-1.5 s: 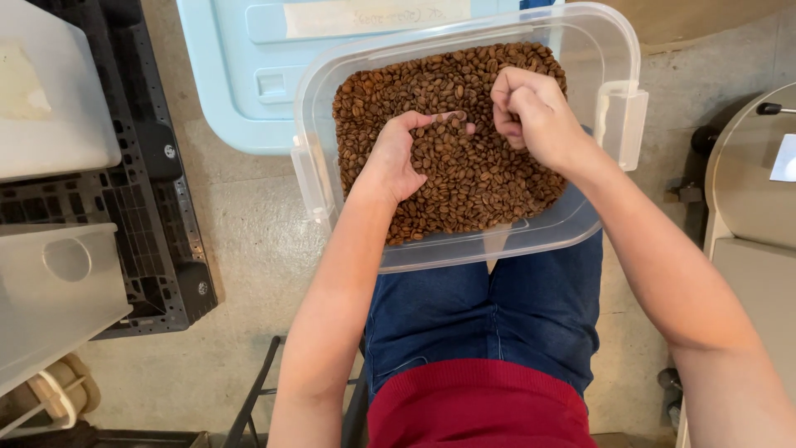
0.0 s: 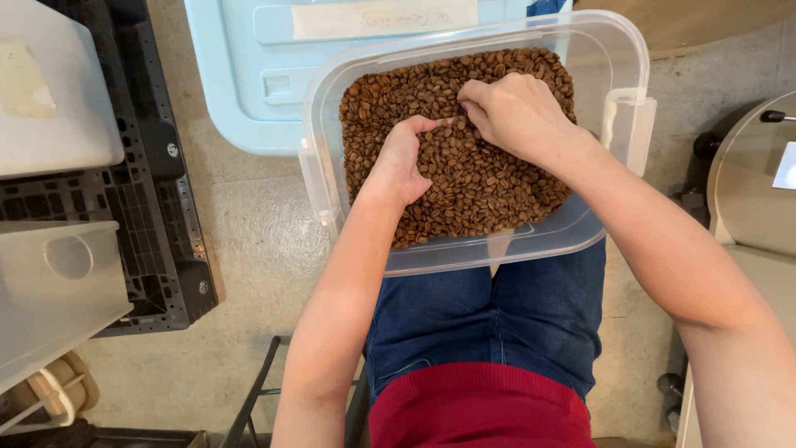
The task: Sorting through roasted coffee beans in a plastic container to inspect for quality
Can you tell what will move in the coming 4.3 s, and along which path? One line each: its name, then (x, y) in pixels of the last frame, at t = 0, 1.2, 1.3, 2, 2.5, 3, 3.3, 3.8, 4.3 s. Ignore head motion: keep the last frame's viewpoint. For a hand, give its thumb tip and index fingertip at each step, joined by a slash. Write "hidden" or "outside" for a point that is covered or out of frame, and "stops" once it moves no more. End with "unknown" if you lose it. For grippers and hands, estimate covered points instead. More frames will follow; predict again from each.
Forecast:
roasted coffee beans: (453, 146) (452, 145) (451, 145) (458, 145) (457, 146) (460, 145) (462, 147) (469, 149) (468, 146)
left hand: (430, 124)/(452, 125) (396, 114)/(432, 106) (403, 112)/(435, 105) (426, 120)/(455, 112) (426, 120)/(456, 111) (423, 124)/(457, 112) (434, 120)/(470, 105) (430, 127)/(445, 111) (409, 129)/(384, 109)
right hand: (473, 105)/(470, 100) (455, 95)/(454, 91) (460, 95)/(464, 101) (489, 161)/(477, 153) (489, 156)/(479, 157) (542, 142)/(541, 151) (556, 166)/(542, 176) (556, 184)/(542, 179) (544, 175)/(537, 158)

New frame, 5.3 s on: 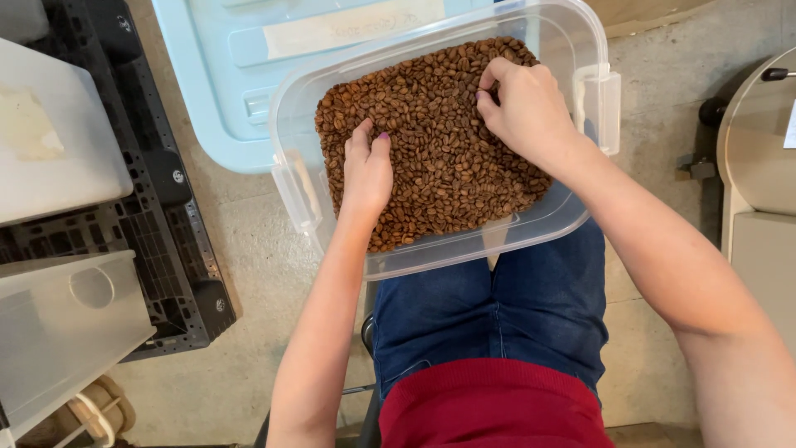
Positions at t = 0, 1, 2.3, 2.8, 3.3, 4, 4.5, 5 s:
left hand: (381, 137)/(370, 122) (384, 132)/(375, 122) (383, 132)/(376, 121) (383, 127)/(381, 112) (378, 127)/(368, 107) (407, 124)/(420, 143) (408, 120)/(404, 141) (415, 109)/(410, 136)
right hand: (488, 94)/(490, 89) (470, 123)/(455, 115) (487, 67)/(476, 79) unknown

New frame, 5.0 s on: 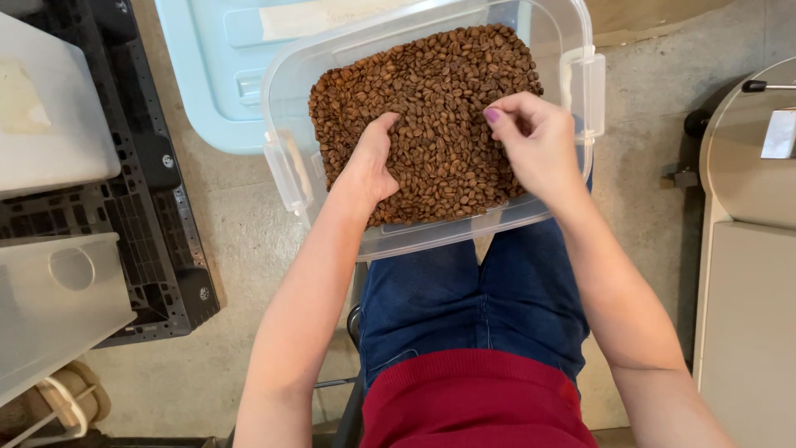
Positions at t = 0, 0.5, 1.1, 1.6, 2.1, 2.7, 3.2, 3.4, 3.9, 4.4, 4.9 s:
left hand: (410, 90)/(406, 121) (407, 96)/(407, 114) (408, 102)/(414, 117) (410, 103)/(414, 118) (409, 108)/(420, 116) (413, 109)/(423, 118) (417, 97)/(419, 114) (418, 96)/(419, 115) (406, 110)/(432, 117) (388, 106)/(421, 92) (379, 117)/(406, 101)
right hand: (494, 112)/(486, 114) (509, 107)/(504, 118) (524, 121)/(515, 121) (509, 140)/(495, 120) (496, 145)/(484, 139) (505, 135)/(495, 118) (461, 159)/(443, 151) (458, 172)/(440, 166) (505, 118)/(490, 105) (532, 134)/(508, 141) (457, 156)/(453, 145)

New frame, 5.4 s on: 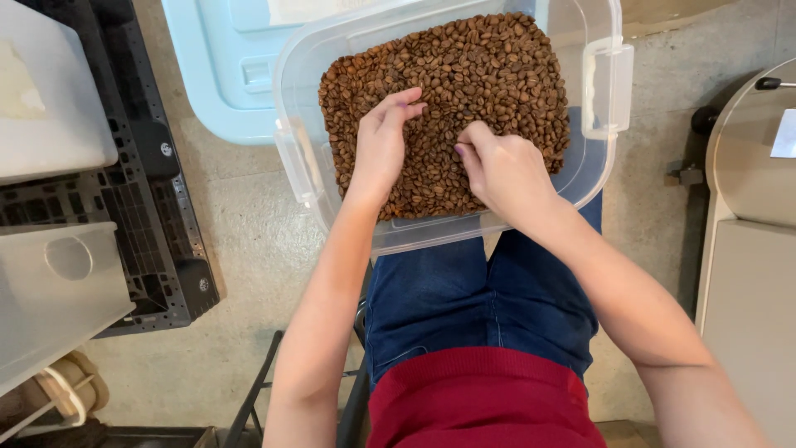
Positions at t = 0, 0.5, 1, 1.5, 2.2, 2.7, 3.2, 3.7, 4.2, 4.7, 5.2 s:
left hand: (401, 106)/(421, 89) (390, 83)/(375, 72) (391, 73)/(392, 83) (390, 71)/(392, 80) (394, 73)/(402, 84) (392, 73)/(407, 84) (395, 72)/(405, 83) (394, 71)/(405, 83) (394, 72)/(408, 83) (396, 71)/(408, 82) (404, 77)/(429, 85)
right hand: (469, 147)/(467, 146) (544, 150)/(527, 159) (530, 83)/(517, 71) (508, 87)/(502, 75) (479, 140)/(465, 145) (452, 139)/(449, 136) (474, 157)/(463, 158) (462, 158)/(460, 157) (472, 135)/(457, 155) (531, 133)/(526, 140) (542, 125)/(526, 136)

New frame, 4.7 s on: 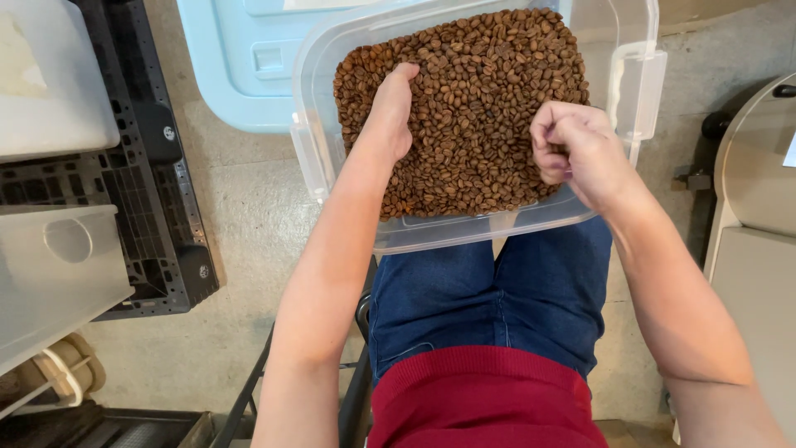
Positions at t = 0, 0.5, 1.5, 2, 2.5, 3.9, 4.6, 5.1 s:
left hand: (412, 66)/(422, 77) (420, 73)/(444, 82) (436, 75)/(459, 81) (436, 73)/(457, 81) (437, 75)/(460, 84) (436, 77)/(456, 87) (413, 74)/(433, 70) (395, 124)/(390, 104)
right hand: (550, 137)/(545, 144) (562, 129)/(545, 140) (487, 123)/(481, 101) (541, 114)/(544, 93) (550, 102)/(550, 87) (496, 154)/(497, 154) (551, 146)/(536, 152) (497, 173)/(482, 168)

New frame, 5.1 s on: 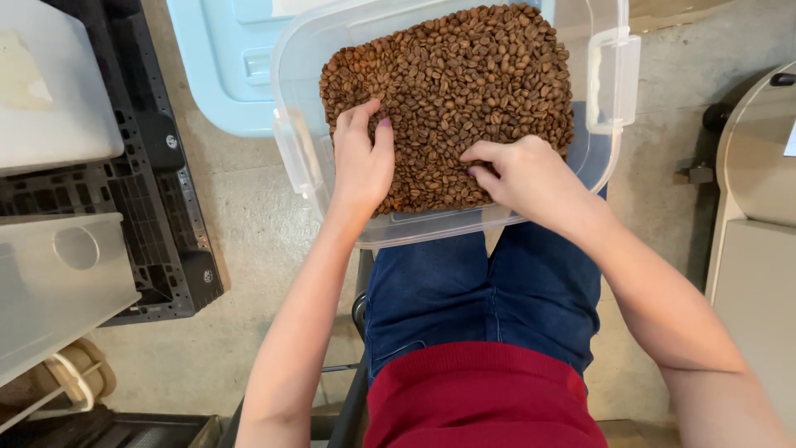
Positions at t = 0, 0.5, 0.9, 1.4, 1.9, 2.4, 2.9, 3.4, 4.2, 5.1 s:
left hand: (381, 120)/(377, 101) (389, 137)/(379, 118) (388, 138)/(379, 119) (391, 138)/(378, 119) (416, 131)/(393, 141) (417, 71)/(443, 87) (429, 77)/(453, 86) stops
right hand: (483, 165)/(468, 161) (468, 164)/(463, 157) (465, 164)/(463, 155) (490, 156)/(479, 159) (563, 132)/(552, 141) (562, 128)/(545, 132) (550, 119)/(533, 111) (482, 104)/(476, 98) (485, 109)/(479, 109) (551, 107)/(529, 99)

